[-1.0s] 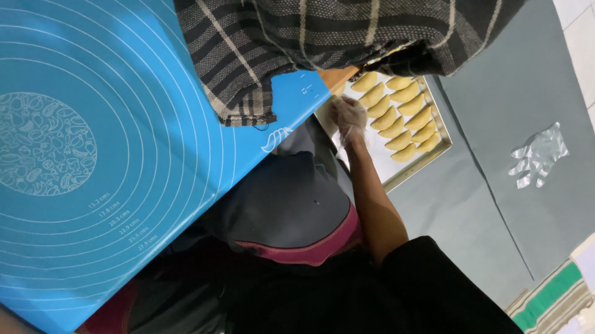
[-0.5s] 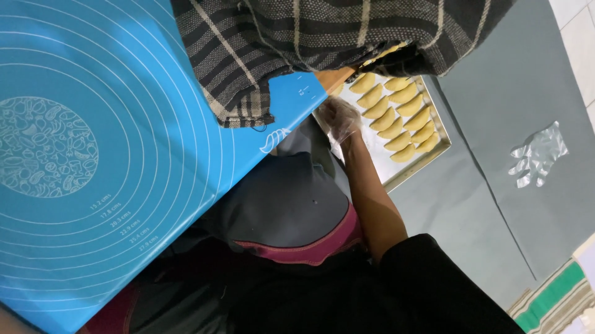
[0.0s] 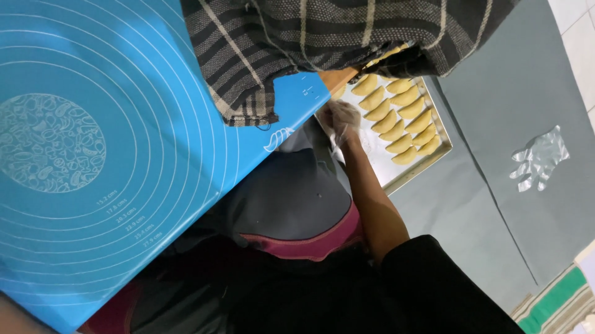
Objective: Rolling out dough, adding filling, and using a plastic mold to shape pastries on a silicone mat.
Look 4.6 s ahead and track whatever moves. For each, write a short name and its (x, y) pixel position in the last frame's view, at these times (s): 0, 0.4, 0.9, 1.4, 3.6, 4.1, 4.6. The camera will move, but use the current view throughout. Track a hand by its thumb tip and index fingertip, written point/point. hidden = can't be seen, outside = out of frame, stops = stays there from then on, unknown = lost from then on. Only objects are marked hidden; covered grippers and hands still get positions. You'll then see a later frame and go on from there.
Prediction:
right hand: (329, 102)/(326, 110) (336, 100)/(338, 99) (384, 111)/(388, 118) (428, 242)/(401, 220) unknown

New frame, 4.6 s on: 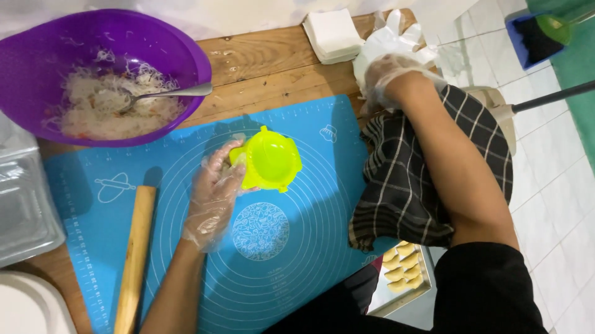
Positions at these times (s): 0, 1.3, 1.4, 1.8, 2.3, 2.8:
lime green plastic pastry mold: (268, 160) (283, 195) (289, 210) stops
crumpled white tissue: (366, 78) (310, 112) (309, 117) (285, 192) (285, 180) (285, 173)
left hand: (246, 163)/(243, 141) (257, 173)/(260, 153) (259, 172)/(263, 156) (277, 186)/(273, 157) (285, 182)/(276, 172) (287, 181)/(269, 163)
right hand: (361, 118)/(384, 104) (318, 123)/(317, 114) (321, 128)/(321, 120) (311, 178)/(290, 173) (291, 173)/(276, 161) (294, 169)/(287, 156)

